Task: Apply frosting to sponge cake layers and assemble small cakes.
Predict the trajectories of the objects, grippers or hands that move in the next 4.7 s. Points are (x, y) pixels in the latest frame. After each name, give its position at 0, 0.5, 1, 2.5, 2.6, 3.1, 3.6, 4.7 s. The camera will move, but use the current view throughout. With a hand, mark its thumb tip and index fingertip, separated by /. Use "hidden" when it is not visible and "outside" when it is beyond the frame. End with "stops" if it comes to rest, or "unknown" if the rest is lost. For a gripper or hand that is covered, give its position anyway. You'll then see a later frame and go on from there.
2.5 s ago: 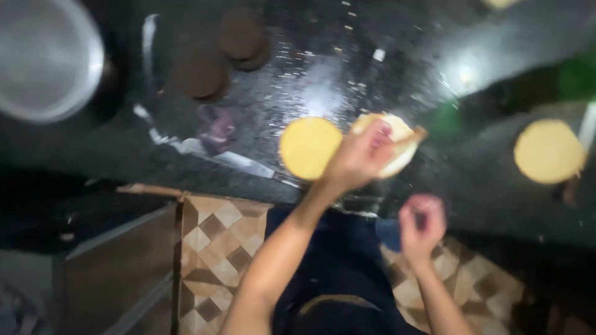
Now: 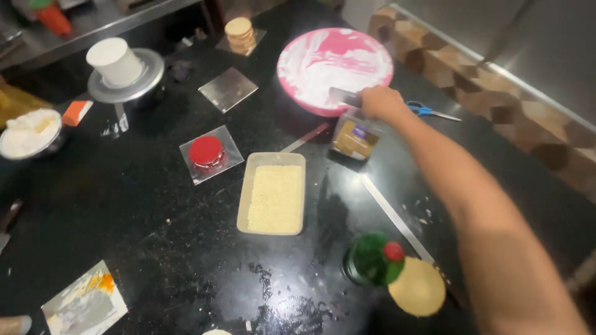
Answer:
black-handled palette knife: (348, 97) (313, 99) (394, 267) outside outside outside outside (282, 333)
round yellow sponge layer: (217, 332) (217, 332) (217, 332) (217, 332) (217, 332) (217, 332) (217, 332) outside
right hand: (369, 114)/(361, 104) (325, 110)/(317, 98) (405, 274)/(388, 240) outside outside outside outside outside

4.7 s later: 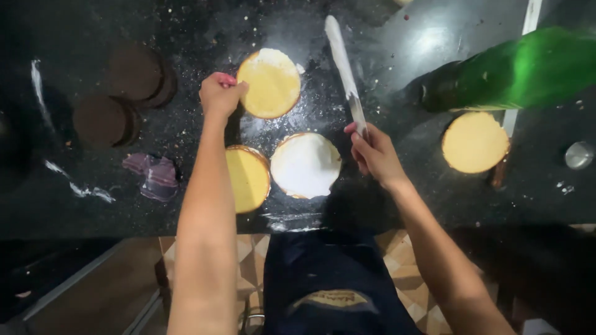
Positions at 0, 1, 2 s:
black-handled palette knife: (348, 82) (405, 138) (406, 142)
round yellow sponge layer: (268, 84) (304, 167) (302, 171)
left hand: (247, 89)/(228, 84) (300, 199)/(303, 190) (339, 182)/(328, 158)
right hand: (354, 137)/(347, 133) (379, 175)/(380, 165) (382, 184)/(383, 171)

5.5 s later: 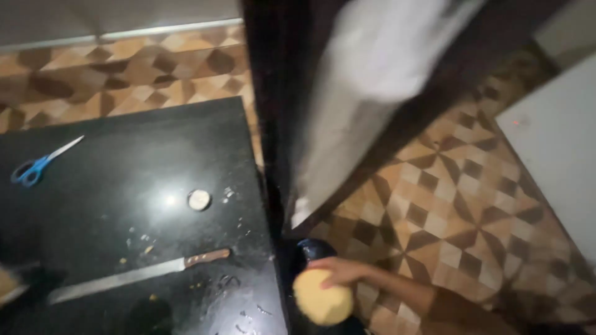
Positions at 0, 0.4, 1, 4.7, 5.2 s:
right hand: (334, 285)/(319, 268) (418, 127)/(418, 145) (217, 237)/(209, 214) unknown

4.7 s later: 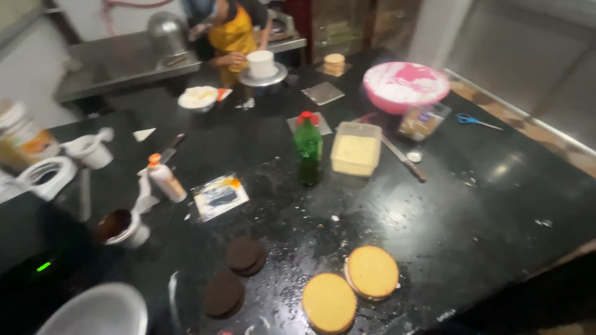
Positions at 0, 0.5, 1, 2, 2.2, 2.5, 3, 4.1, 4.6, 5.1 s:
black-handled palette knife: hidden (438, 307) outside (412, 257) (416, 239) (425, 195) stops
green bottle with red cap: (308, 149) (308, 149) (308, 149) (311, 148) (330, 164) (391, 195) (455, 224) (477, 200) (479, 204) (428, 210)

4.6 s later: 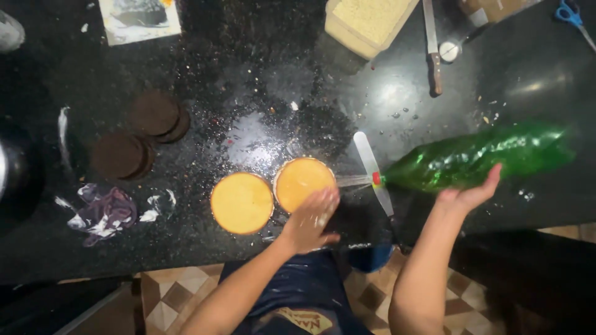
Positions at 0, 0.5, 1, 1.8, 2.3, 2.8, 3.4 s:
black-handled palette knife: (378, 184) (378, 184) (378, 184) (378, 184) (378, 184) (378, 184) (375, 215)
green bottle with red cap: (475, 160) (407, 145) (368, 139) (365, 152) (275, 102) (277, 56) (277, 56)
left hand: (337, 236)/(335, 192) (267, 216)/(239, 184) (247, 233)/(224, 196) (247, 230)/(234, 187) (198, 226)/(192, 207) (238, 177)/(232, 161) (181, 202)/(170, 184)
right hand: (500, 164)/(490, 144) (427, 150)/(418, 131) (385, 145)/(381, 126) (387, 153)/(382, 135) (303, 96)/(288, 85) (345, 152)/(341, 143) (367, 228)/(379, 220)

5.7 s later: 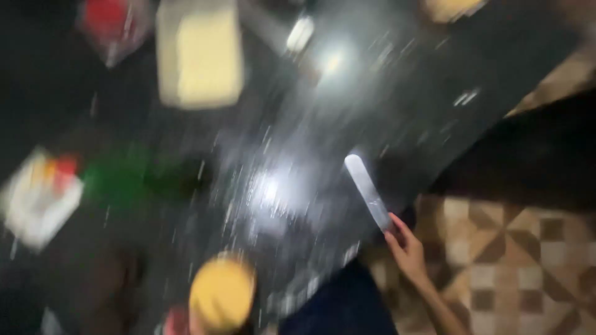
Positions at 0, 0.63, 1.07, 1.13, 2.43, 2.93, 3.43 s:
black-handled palette knife: (372, 199) (270, 321) (316, 278) (336, 259) outside (519, 23) (528, 18)
small layered sponge cake: (453, 8) (453, 8) (453, 8) (453, 8) (453, 8) (453, 8) (479, 5)
small layered sponge cake: (223, 293) (224, 294) (277, 243) (298, 220) (434, 8) stops
round yellow sponge layer: (453, 5) (453, 5) (453, 5) (453, 5) (453, 5) (453, 5) outside
left hand: (210, 316)/(188, 306) (214, 320)/(193, 312) (268, 262)/(250, 245) (290, 238)/(271, 219) unknown
right hand: (387, 234)/(391, 214) (281, 331)/(277, 310) (323, 290)/(324, 270) (337, 274)/(341, 254) (522, 12)/outside (517, 54)/(524, 49) outside

